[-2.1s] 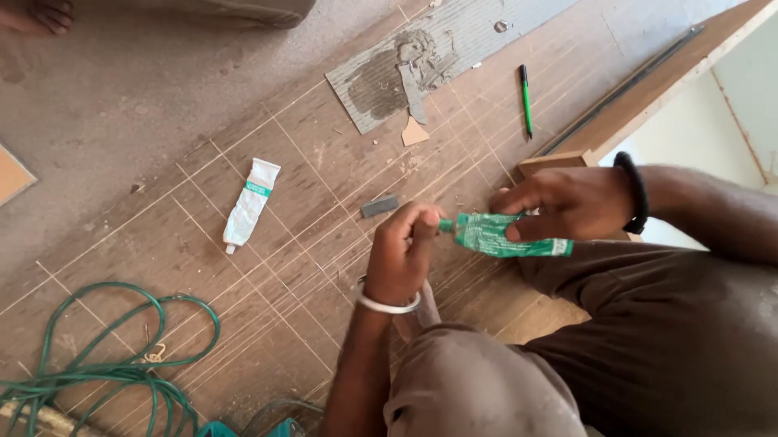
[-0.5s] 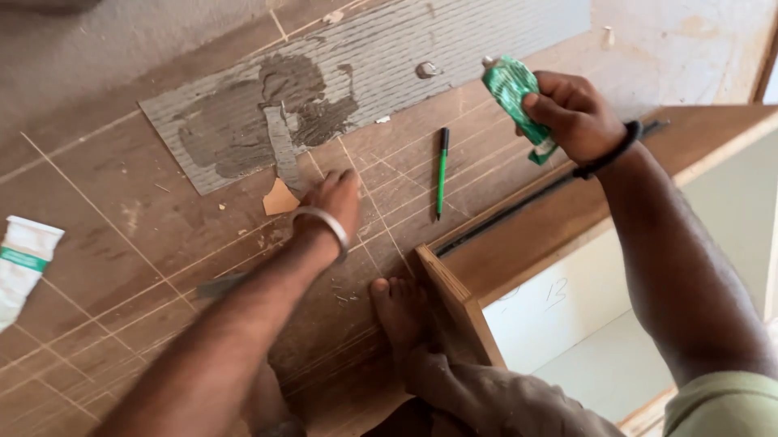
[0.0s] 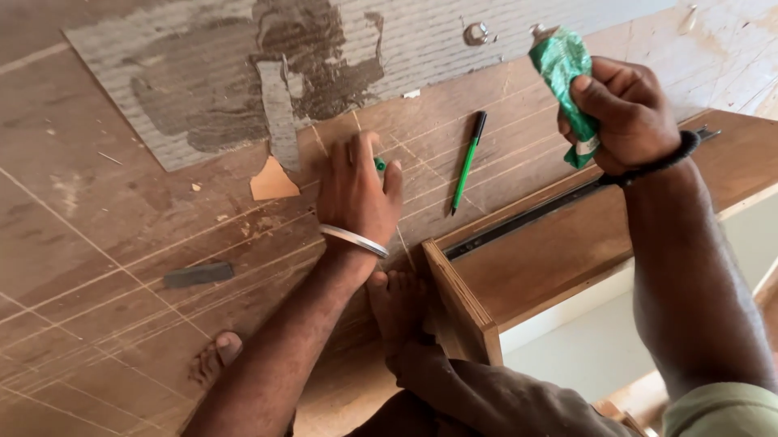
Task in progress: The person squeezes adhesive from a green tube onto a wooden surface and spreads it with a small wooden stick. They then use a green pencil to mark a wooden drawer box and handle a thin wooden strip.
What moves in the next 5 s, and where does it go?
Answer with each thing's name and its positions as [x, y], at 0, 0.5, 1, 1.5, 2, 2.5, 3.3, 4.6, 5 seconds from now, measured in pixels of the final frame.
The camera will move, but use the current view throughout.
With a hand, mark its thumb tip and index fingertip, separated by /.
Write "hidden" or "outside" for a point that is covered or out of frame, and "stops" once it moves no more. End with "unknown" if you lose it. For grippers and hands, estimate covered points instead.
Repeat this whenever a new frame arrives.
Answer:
green adhesive tube: [568, 87] [561, 98] [545, 92] [563, 75] [561, 72] [561, 73] [561, 75] [550, 77] [552, 78]
left hand: [398, 167]/[374, 141] [558, 116]/[511, 130] [537, 82]/[523, 113] [555, 77]/[537, 110] [555, 76]/[536, 105] [552, 77]/[537, 106] [551, 78]/[533, 113] [543, 64]/[530, 107] [543, 64]/[534, 108]
right hand: [580, 81]/[567, 99] [574, 94]/[560, 117] [564, 79]/[551, 90] [594, 71]/[587, 112] [588, 54]/[578, 99] [586, 52]/[579, 100] [587, 60]/[582, 104] [577, 59]/[561, 48] [579, 55]/[565, 49]

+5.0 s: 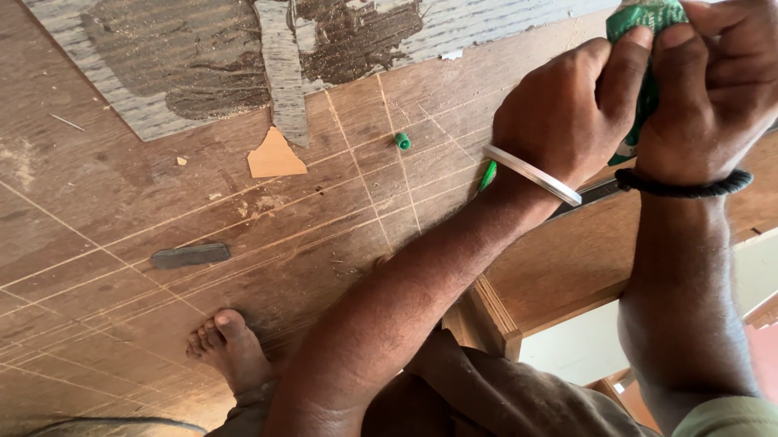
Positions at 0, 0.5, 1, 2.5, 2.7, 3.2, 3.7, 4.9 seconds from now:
green adhesive tube: [644, 58] [643, 60] [641, 61] [638, 47] [660, 62] [647, 105] [619, 127] outside
small green tube cap: [402, 141] [402, 141] [402, 141] [402, 141] [402, 141] hidden hidden [404, 348]
left hand: [646, 42]/[612, 96] [646, 44]/[609, 93] [644, 43]/[605, 94] [627, 85]/[610, 85] [652, 108]/[626, 80] [411, 162]/[396, 125] [390, 178]/[385, 165] [399, 355]/[402, 309]
right hand: [685, 28]/[669, 18] [685, 26]/[667, 19] [682, 27]/[664, 23] [626, 81]/[652, 56] [631, 86]/[657, 59] [638, 92]/[687, 32] [614, 76]/[640, 50] [462, 363]/[475, 307]

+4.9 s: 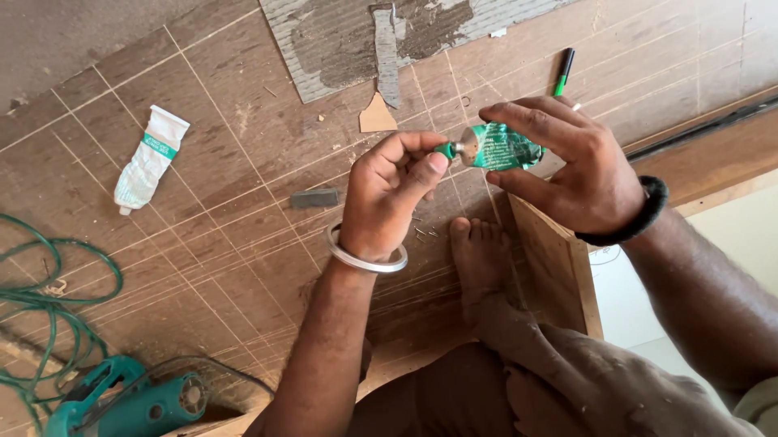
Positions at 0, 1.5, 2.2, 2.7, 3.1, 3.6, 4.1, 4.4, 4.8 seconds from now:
green adhesive tube: [501, 147] [482, 186] [451, 202] [242, 275] [140, 289] stops
small green tube cap: [444, 152] [437, 168] [397, 175] [265, 237] [188, 273] [113, 308] stops
small grey and brown spreading stick: [385, 57] [385, 57] [385, 57] [385, 57] [381, 42] [397, 39] [413, 38] [423, 56] [426, 29]
left hand: [441, 160]/[445, 144] [437, 169]/[427, 177] [388, 184]/[383, 181] [179, 291]/[174, 284] [174, 242]/[174, 229] [350, 158]/[335, 80] [357, 162]/[339, 80] [345, 150]/[342, 76] [339, 151]/[338, 77]
right hand: [492, 183]/[487, 111] [482, 190]/[465, 163] [445, 183]/[432, 200] [353, 202]/[359, 185] [371, 95]/[410, 71] [402, 83]/[418, 88] [440, 40]/[455, 47] [451, 49]/[473, 41] [443, 68]/[459, 67]

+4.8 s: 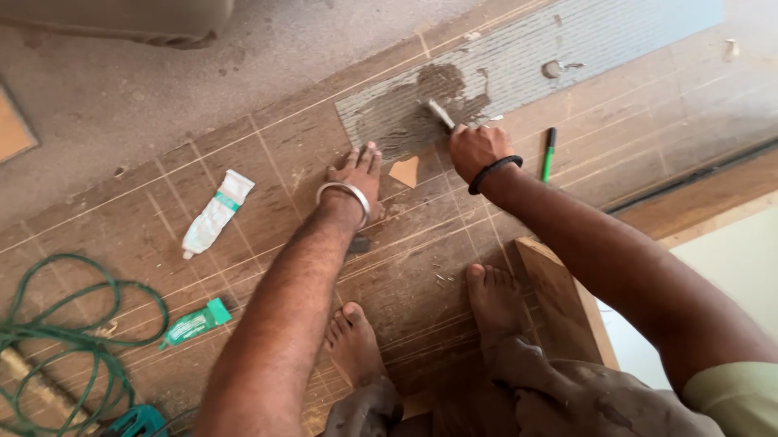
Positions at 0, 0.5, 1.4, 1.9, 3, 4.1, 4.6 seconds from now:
small grey and brown spreading stick: [442, 115] [552, 106] [571, 104] [577, 87] [535, 101] [507, 117] [433, 179]
left hand: [375, 204]/[376, 148] [381, 206]/[379, 149] [356, 251]/[334, 200] [410, 196]/[407, 149] [416, 180]/[432, 136] [389, 181]/[411, 155] [359, 222]/[370, 176]
right hand: [457, 142]/[469, 141] [568, 127]/[569, 116] [550, 73]/[547, 85] [578, 88]/[577, 88] [520, 107]/[516, 120] [503, 121]/[496, 121] [436, 175]/[428, 166]

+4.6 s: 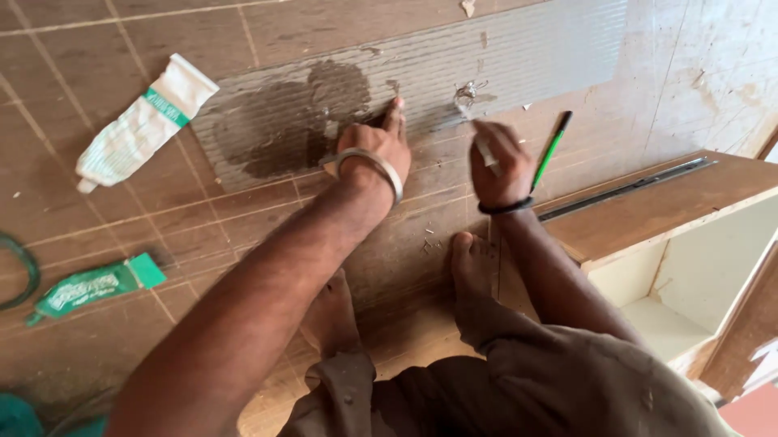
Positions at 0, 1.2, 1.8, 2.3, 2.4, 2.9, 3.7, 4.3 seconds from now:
small grey and brown spreading stick: [479, 138] [505, 103] [480, 130] [493, 111] [490, 117] [488, 131] [466, 148] [495, 118]
right hand: [481, 134]/[477, 122] [500, 106]/[486, 98] [478, 126]/[472, 110] [479, 107]/[470, 100] [478, 118]/[470, 110] [488, 127]/[484, 108] [471, 141]/[467, 123] [484, 117]/[473, 104]

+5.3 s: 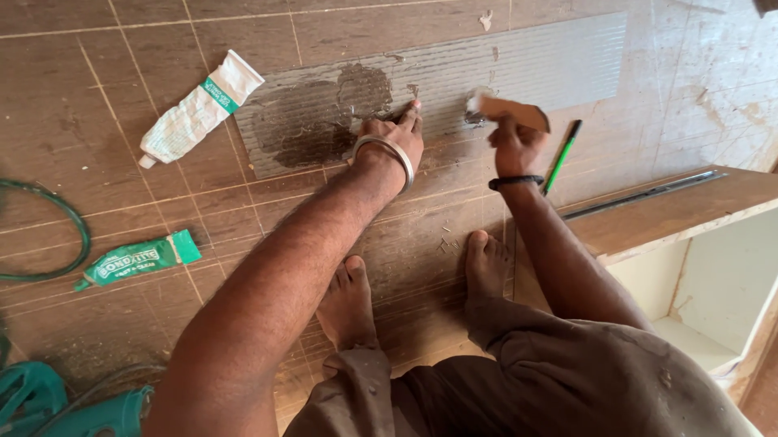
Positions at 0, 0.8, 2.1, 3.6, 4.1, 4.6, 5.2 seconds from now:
small grey and brown spreading stick: [513, 112] [508, 122] [492, 142] [507, 113] [501, 104] [494, 140] [498, 118]
right hand: [508, 112]/[497, 110] [499, 119]/[487, 108] [486, 132]/[486, 118] [496, 116]/[490, 117] [503, 106]/[498, 96] [492, 127]/[492, 108] [495, 119]/[484, 109]

